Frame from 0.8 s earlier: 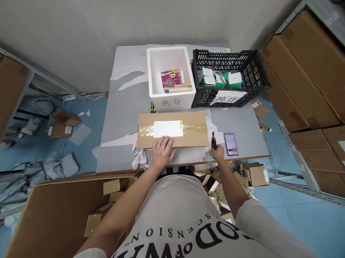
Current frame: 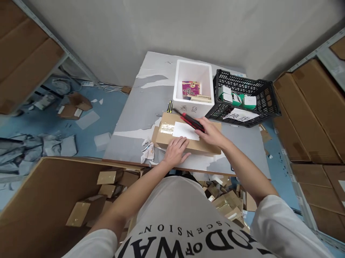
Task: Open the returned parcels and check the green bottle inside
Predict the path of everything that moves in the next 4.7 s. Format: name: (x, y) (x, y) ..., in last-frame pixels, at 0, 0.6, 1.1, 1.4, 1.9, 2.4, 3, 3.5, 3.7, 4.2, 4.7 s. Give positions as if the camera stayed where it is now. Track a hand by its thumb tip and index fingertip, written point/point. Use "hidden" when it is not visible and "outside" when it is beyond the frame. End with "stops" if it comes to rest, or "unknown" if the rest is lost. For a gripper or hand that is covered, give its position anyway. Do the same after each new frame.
red and black utility knife: (190, 120) (172, 127) (182, 127) (205, 131) (234, 142) (251, 150) (233, 149) (232, 148) (233, 150) (232, 164) (242, 163)
left hand: (190, 153)/(190, 141) (188, 152)/(188, 140) (188, 153)/(187, 140) (188, 152)/(187, 140) (187, 153)/(187, 140) (187, 155)/(187, 139) (183, 149)/(186, 139) stops
right hand: (195, 131)/(192, 119) (180, 131)/(172, 123) (192, 131)/(179, 126) (212, 134)/(201, 130) (244, 146)/(233, 139) (254, 159)/(252, 147) (234, 155)/(233, 145) (233, 154)/(233, 144) (235, 157)/(234, 147) (235, 168)/(230, 158) (247, 168)/(247, 160)

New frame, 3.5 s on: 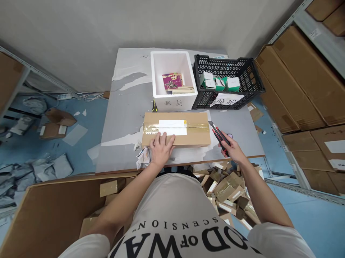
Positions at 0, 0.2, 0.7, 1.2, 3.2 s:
red and black utility knife: (220, 135) (221, 137) (223, 151) (233, 147) hidden
left hand: (173, 146)/(174, 136) (173, 146)/(174, 136) (174, 145)/(174, 136) (174, 146)/(174, 135) (150, 141)/(153, 140)
right hand: (222, 141)/(222, 131) (224, 143)/(223, 133) (226, 154)/(221, 145) (238, 151)/(238, 143) (208, 139)/(200, 137)

